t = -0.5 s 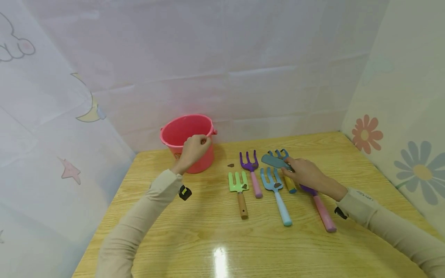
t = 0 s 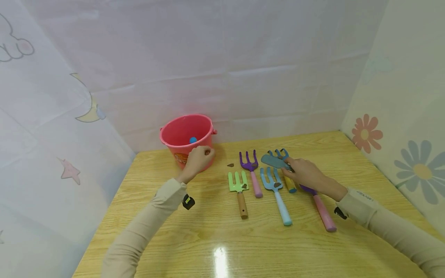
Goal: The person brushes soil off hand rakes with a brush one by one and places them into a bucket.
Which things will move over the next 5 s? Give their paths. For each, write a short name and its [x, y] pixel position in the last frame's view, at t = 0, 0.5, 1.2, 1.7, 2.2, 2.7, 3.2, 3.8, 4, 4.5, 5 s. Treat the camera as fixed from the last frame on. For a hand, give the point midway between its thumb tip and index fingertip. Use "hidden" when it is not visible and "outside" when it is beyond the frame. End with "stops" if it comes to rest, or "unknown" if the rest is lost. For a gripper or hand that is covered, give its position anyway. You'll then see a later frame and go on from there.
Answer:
left hand: [215, 155] [221, 164] [224, 171] [228, 176] [233, 181] [236, 186] [238, 193] [242, 198] [243, 200] [245, 203] [246, 202]

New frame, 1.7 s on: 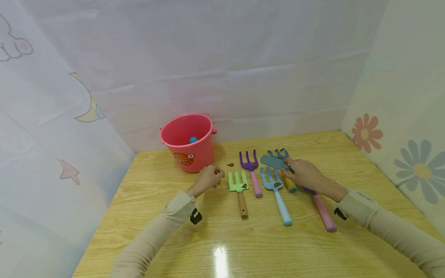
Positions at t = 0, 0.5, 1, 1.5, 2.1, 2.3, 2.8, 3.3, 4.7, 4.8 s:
left hand: [228, 176] [233, 180] [236, 186] [238, 193] [242, 198] [243, 200] [245, 203] [246, 202] [241, 202] [240, 202]

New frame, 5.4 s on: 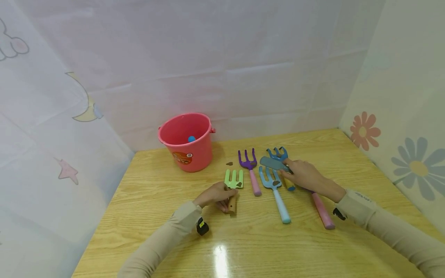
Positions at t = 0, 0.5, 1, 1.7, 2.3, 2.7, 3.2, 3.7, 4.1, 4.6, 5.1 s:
green hand rake with wooden handle: [233, 190] [231, 189] [231, 188] [231, 187] [229, 183] [229, 181] [228, 180] stops
grey-blue brush: [281, 166] [280, 167] [280, 168] [277, 169] [268, 170] [264, 171] [257, 172] [250, 173] [253, 171] [249, 173] [253, 168]
left hand: [239, 199] [237, 198] [237, 197] [236, 194] [236, 191] [236, 188] [235, 187] [236, 185] stops
right hand: [288, 169] [288, 170] [287, 170] [284, 171] [275, 172] [270, 173] [263, 174] [257, 175] [260, 174] [256, 174] [260, 172]

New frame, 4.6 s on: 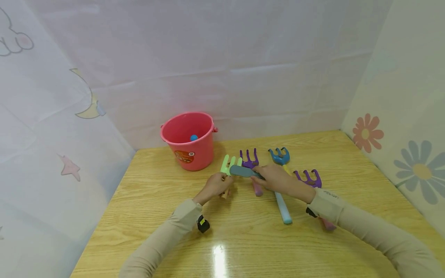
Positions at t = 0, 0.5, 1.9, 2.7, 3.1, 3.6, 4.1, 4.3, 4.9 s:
grey-blue brush: [251, 173] [255, 169] [258, 170] [256, 167] [260, 166] [259, 169] [261, 167] [261, 168] [263, 171]
right hand: [258, 175] [261, 172] [263, 172] [261, 170] [266, 170] [265, 173] [268, 173] stops

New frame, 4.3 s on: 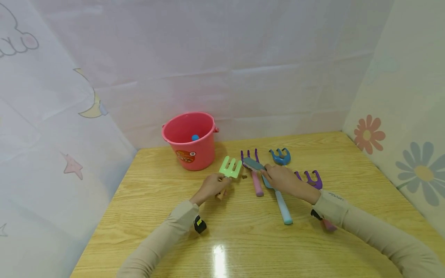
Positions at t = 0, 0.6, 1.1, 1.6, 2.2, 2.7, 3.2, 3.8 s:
green hand rake with wooden handle: [227, 178] [226, 173] [225, 170] [226, 166] [224, 161] [222, 151] [219, 141] [210, 136]
left hand: [233, 184] [232, 180] [232, 178] [232, 174] [229, 168] [228, 158] [223, 149] [216, 143]

